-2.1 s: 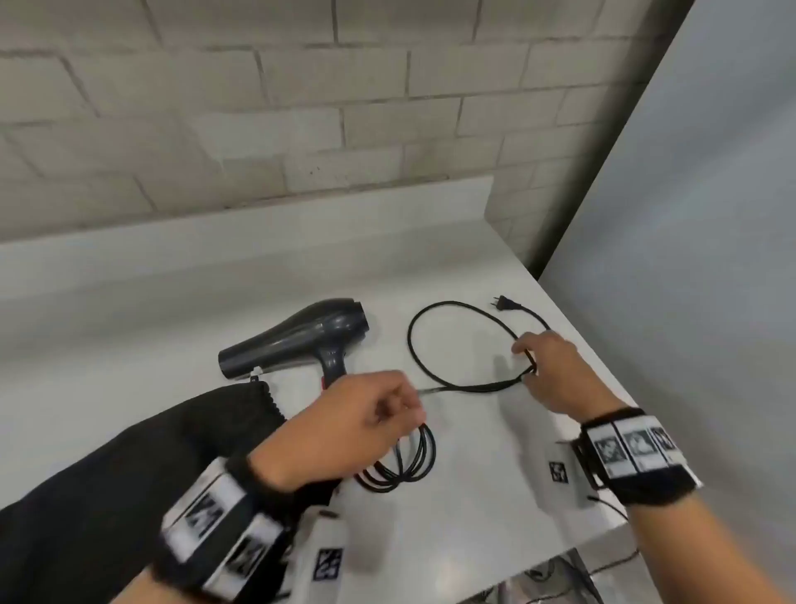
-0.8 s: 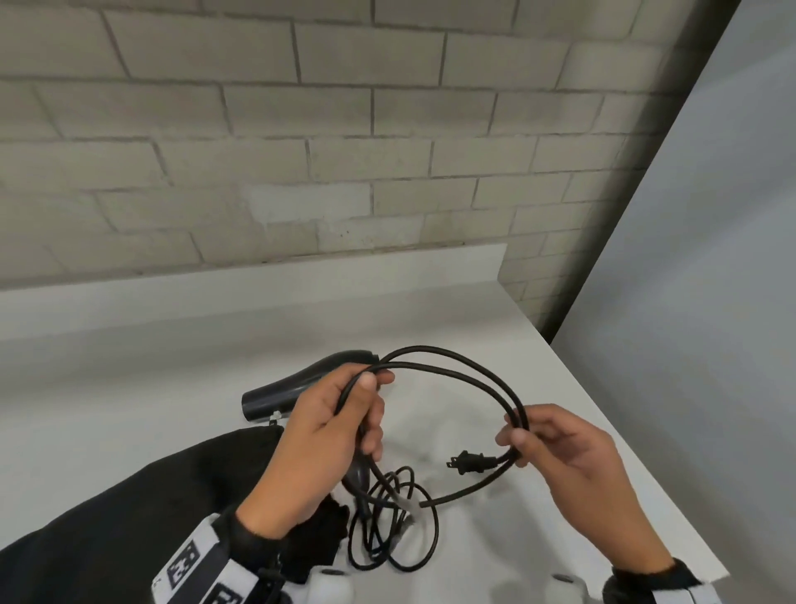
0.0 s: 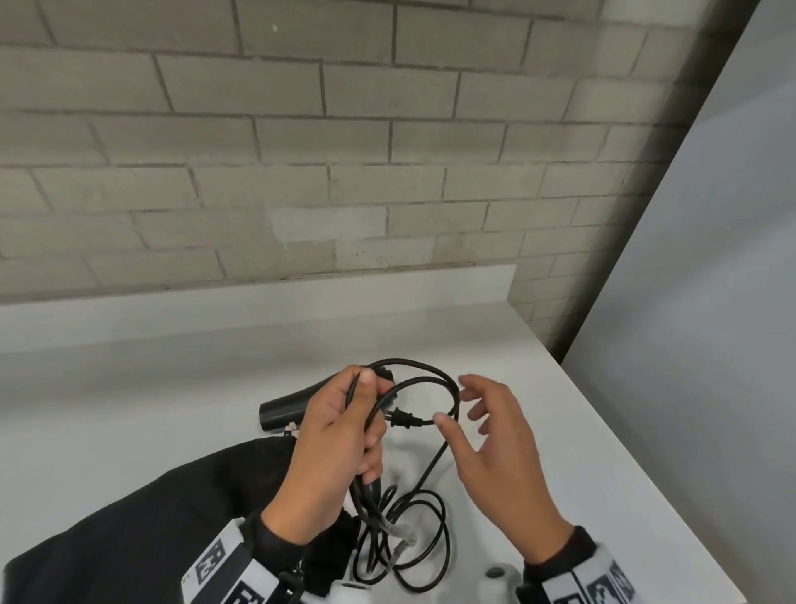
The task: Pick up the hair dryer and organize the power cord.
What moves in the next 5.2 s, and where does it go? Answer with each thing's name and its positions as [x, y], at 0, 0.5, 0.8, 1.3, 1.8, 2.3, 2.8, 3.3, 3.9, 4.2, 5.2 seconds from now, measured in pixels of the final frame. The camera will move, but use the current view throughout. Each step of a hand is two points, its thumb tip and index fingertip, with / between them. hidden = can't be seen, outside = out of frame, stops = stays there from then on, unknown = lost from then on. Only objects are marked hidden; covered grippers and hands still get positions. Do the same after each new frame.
black hair dryer: [298, 407] [298, 407] [298, 407] [298, 407] [298, 407] [298, 407] [358, 401] [334, 378] [329, 418] [306, 422] [203, 536]
black power cord: [417, 377] [420, 372] [418, 360] [415, 450] [475, 462] [475, 500] [398, 429] [441, 400] [380, 402] [365, 361] [331, 405]
left hand: [371, 372]/[393, 392] [371, 370]/[400, 372] [366, 363]/[397, 359] [376, 365]/[380, 348] [457, 417]/[457, 401] [406, 488]/[415, 497] [383, 333]/[394, 346] [395, 449]/[371, 385] [301, 287]/[318, 305] [295, 238]/[315, 253] [86, 366]/[115, 376]
right hand: [441, 417]/[457, 383] [460, 400]/[455, 396] [478, 385]/[472, 394] [606, 399]/[597, 405] [648, 388]/[639, 394] [543, 456]/[557, 443] [363, 525]/[406, 422] [390, 403]/[403, 399] [480, 399]/[491, 448] [419, 397]/[433, 378] [443, 419]/[446, 433]

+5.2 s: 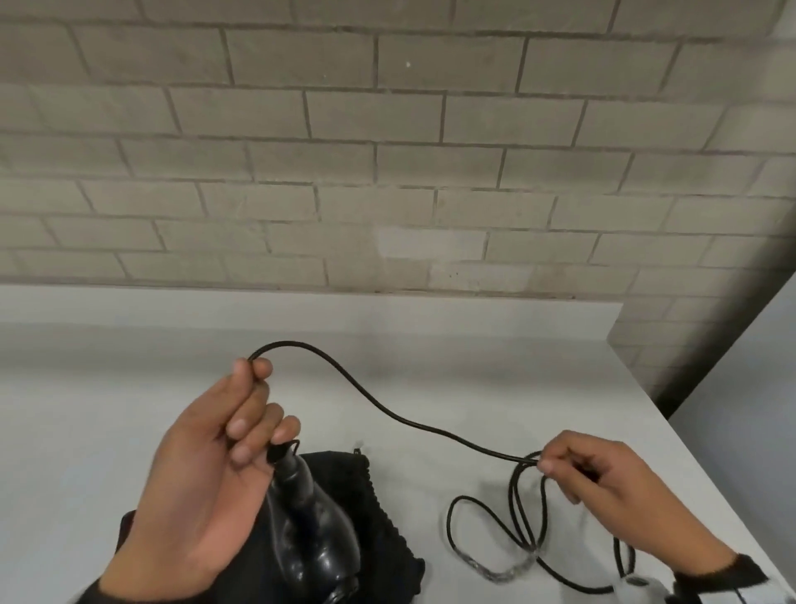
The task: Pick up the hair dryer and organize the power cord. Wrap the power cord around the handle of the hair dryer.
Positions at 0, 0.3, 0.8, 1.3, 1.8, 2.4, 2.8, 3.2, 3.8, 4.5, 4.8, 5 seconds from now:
black hair dryer: [313, 533] [357, 547] [370, 569] [370, 569] [367, 578] [387, 554] [355, 532] [349, 526] [364, 554] [375, 562] [384, 561] [382, 560]
black power cord: [435, 431] [425, 508] [417, 419] [421, 379] [413, 381] [396, 385] [361, 409] [387, 430] [404, 501] [434, 401] [420, 399] [411, 401]
left hand: [242, 359]/[265, 373] [313, 385]/[347, 380] [377, 402]/[420, 394] [376, 408]/[404, 435] [362, 405]/[395, 426] [368, 409]/[380, 439] [267, 374]/[309, 381] [266, 367]/[302, 357] [382, 391]/[410, 374] [408, 423]/[437, 439] [395, 415]/[426, 442] [395, 426]/[416, 446]
right hand: [544, 467]/[546, 482] [474, 552]/[476, 546] [440, 428]/[432, 428] [427, 376]/[427, 386] [445, 382]/[439, 407] [421, 421]/[404, 440] [429, 544]/[426, 560] [505, 544]/[497, 575] [501, 489]/[486, 507] [479, 367]/[469, 396] [435, 430]/[418, 392] [412, 440]/[394, 399]

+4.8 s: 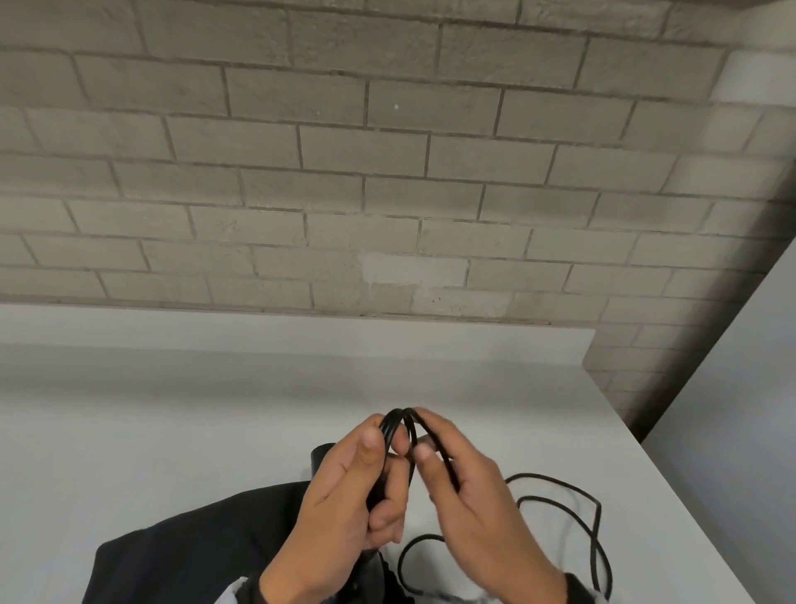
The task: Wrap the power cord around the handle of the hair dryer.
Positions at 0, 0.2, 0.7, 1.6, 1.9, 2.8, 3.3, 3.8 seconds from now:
black hair dryer: [367, 583] [366, 582] [335, 564] [342, 578] [351, 586] outside [358, 602] outside
black power cord: [404, 418] [396, 421] [331, 410] [372, 475] [391, 529] [424, 439] [434, 445] [427, 433]
left hand: [381, 433]/[410, 461] [381, 443]/[400, 465] [251, 395]/[288, 402] [300, 397]/[334, 401] [334, 398]/[363, 409] [413, 467]/[413, 495] [411, 454]/[407, 495] [388, 464]/[409, 484]
right hand: [418, 449]/[403, 413] [396, 460]/[379, 419] [429, 568]/[420, 574] [491, 560]/[477, 593] [464, 575]/outside [440, 435]/[414, 394] [442, 450]/[430, 469] [451, 443]/[441, 473]

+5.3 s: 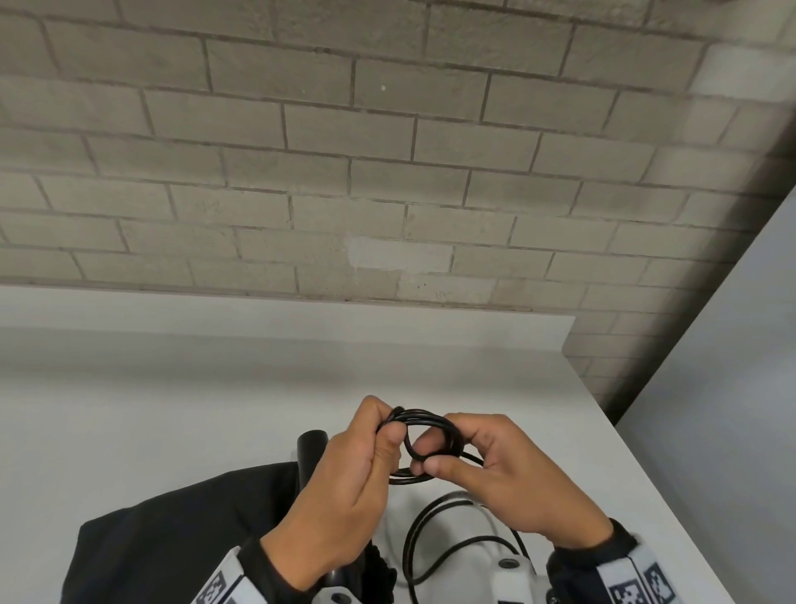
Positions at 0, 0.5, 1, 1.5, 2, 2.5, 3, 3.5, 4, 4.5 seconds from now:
black hair dryer: [313, 458] [339, 563] [340, 552] [341, 550] [304, 454] [303, 455] [306, 454] [306, 457] [343, 530] [301, 461]
black power cord: [423, 421] [417, 426] [405, 397] [403, 403] [420, 405] [430, 401] [432, 410] [437, 406] [411, 412] [417, 410]
left hand: [403, 427]/[402, 453] [379, 398]/[399, 418] [394, 400]/[392, 404] [386, 396]/[394, 398] [393, 395]/[401, 399] [393, 395]/[401, 394] [403, 401]/[414, 405] [411, 396]/[410, 403] [380, 381]/[385, 390] [389, 385]/[396, 392]
right hand: [425, 461]/[418, 456] [415, 444]/[432, 411] [400, 441]/[384, 438] [438, 436]/[410, 422] [404, 460]/[403, 457] [506, 493]/[450, 432] [398, 491]/[403, 467] [487, 459]/[466, 441] [526, 499]/[529, 467] [372, 471]/[390, 465]

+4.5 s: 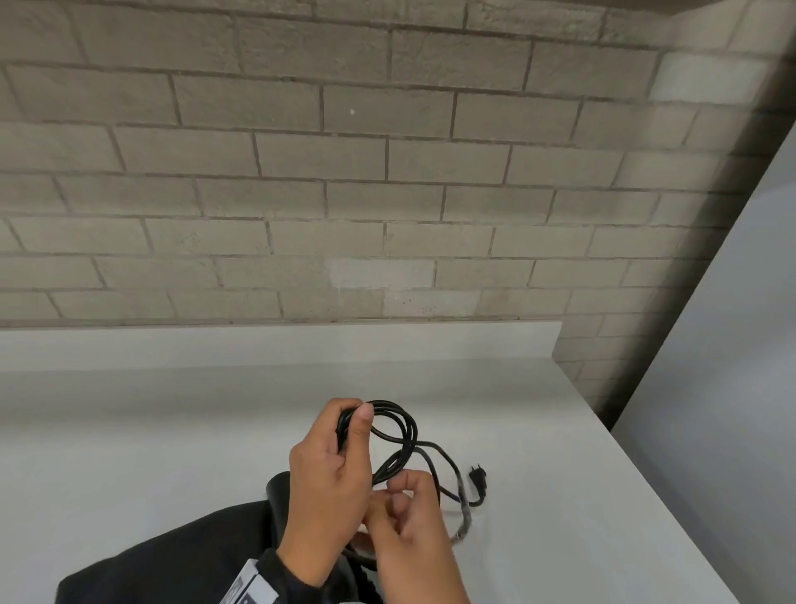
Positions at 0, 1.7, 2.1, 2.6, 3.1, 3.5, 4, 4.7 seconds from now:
black hair dryer: [280, 501] hidden [320, 557] [315, 552] [334, 576] [326, 571] [321, 575] [255, 499]
black power cord: [400, 436] hidden [362, 432] [364, 429] [401, 447] [384, 440] [385, 451] [378, 480]

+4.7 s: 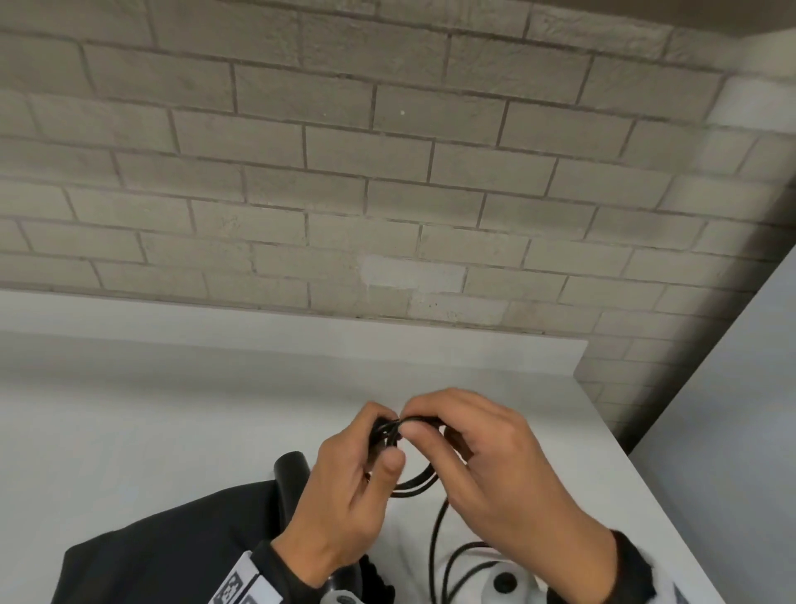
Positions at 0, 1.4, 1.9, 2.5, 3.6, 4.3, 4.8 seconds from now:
black power cord: [413, 479] [419, 447] [405, 423] [418, 427] [437, 451] [441, 442] [418, 447]
left hand: [399, 445]/[407, 436] [381, 414]/[396, 435] [393, 420]/[398, 427] [407, 438]/[404, 421] [405, 426]/[403, 422] [415, 423]/[413, 426] [393, 410]/[388, 415]
right hand: [406, 424]/[398, 424] [406, 463]/[435, 431] [397, 458]/[400, 477] [445, 458]/[424, 447] [538, 447]/[490, 425] [406, 500]/[409, 489] [569, 578]/[535, 550]

